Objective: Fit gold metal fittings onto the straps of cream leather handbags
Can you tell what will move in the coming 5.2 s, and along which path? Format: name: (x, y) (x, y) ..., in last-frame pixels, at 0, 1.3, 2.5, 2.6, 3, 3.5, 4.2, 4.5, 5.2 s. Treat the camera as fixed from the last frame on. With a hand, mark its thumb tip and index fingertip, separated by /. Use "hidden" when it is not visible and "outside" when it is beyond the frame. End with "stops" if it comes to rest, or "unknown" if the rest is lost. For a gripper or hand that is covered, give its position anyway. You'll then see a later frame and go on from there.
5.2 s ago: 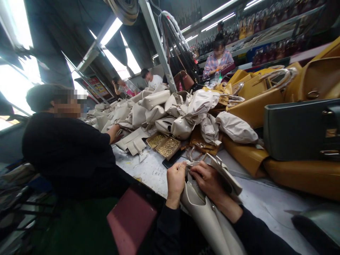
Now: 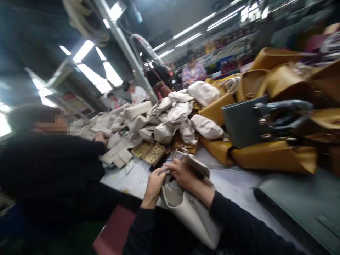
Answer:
cream leather handbag: hidden (193, 207) (179, 189) (178, 188) (171, 189) (171, 191) (181, 204) (162, 221) (178, 217)
small gold metal fitting: hidden hidden hidden hidden hidden hidden hidden (156, 154) (170, 186)

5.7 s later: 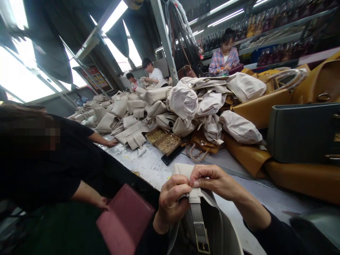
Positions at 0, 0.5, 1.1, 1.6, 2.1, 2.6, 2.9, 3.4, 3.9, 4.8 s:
cream leather handbag: (205, 223) (207, 224) (204, 226) (205, 222) (199, 216) (200, 222) (203, 224) (203, 223) (194, 193) (227, 202)
left hand: (190, 192)/(191, 193) (190, 192)/(190, 192) (188, 194)/(182, 195) (186, 194)/(182, 194) (185, 192)/(181, 190) (184, 192)/(180, 188) (185, 194)/(182, 190) (185, 189)/(183, 185) (164, 159)/(161, 155) (231, 203)/(240, 196)
right hand: (191, 184)/(191, 188) (190, 185)/(194, 189) (190, 188)/(192, 189) (189, 191)/(194, 194) (189, 193)/(188, 192) (187, 188)/(189, 191) (185, 189)/(199, 191) (184, 180)/(201, 185) outside/(236, 237) (244, 198)/(239, 194)

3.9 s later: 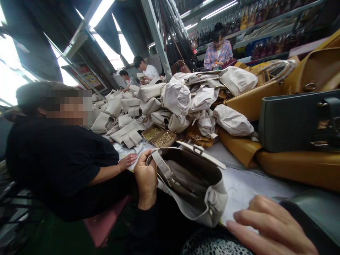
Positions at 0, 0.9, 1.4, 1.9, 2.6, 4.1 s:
cream leather handbag: (189, 186) (219, 192) (214, 195) (216, 198) (218, 195) (216, 203)
left hand: (159, 155)/(156, 151) (221, 192)/(230, 185) (213, 166)/(214, 172) unknown
right hand: (241, 254)/(225, 222) (236, 187)/(230, 184) (241, 175)/(227, 164) (243, 173)/(229, 163) (237, 178)/(230, 170) (235, 179)/(228, 174)

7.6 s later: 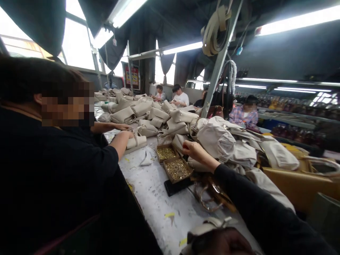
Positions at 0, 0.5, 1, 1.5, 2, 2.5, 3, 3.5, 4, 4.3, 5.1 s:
cream leather handbag: (205, 234) outside outside outside outside outside outside outside outside outside outside
small gold metal fitting: hidden (306, 254) outside outside outside outside outside outside hidden hidden hidden
left hand: (254, 248)/(253, 247) (268, 254)/(260, 252) outside outside outside outside outside outside outside outside outside
right hand: (183, 149)/(183, 149) (312, 250)/(299, 250) outside outside outside outside outside outside outside outside outside/(275, 254)

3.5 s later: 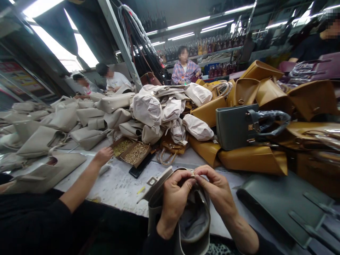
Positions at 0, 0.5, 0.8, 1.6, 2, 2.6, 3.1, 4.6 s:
cream leather handbag: (185, 215) (182, 215) (181, 214) (182, 217) (181, 218) (182, 208) (182, 209) (187, 213)
left hand: (194, 179)/(194, 178) (188, 180)/(188, 180) (183, 178)/(183, 179) (189, 182)/(190, 181) (186, 176)/(187, 178) (181, 170)/(181, 170) (182, 170)/(183, 169) (186, 173)/(188, 172)
right hand: (196, 175)/(196, 179) (203, 190)/(198, 174) (198, 194)/(194, 180) (197, 179)/(196, 166) (191, 170)/(190, 162) (191, 168)/(185, 160) (189, 161)/(185, 162) (188, 163)/(186, 163)

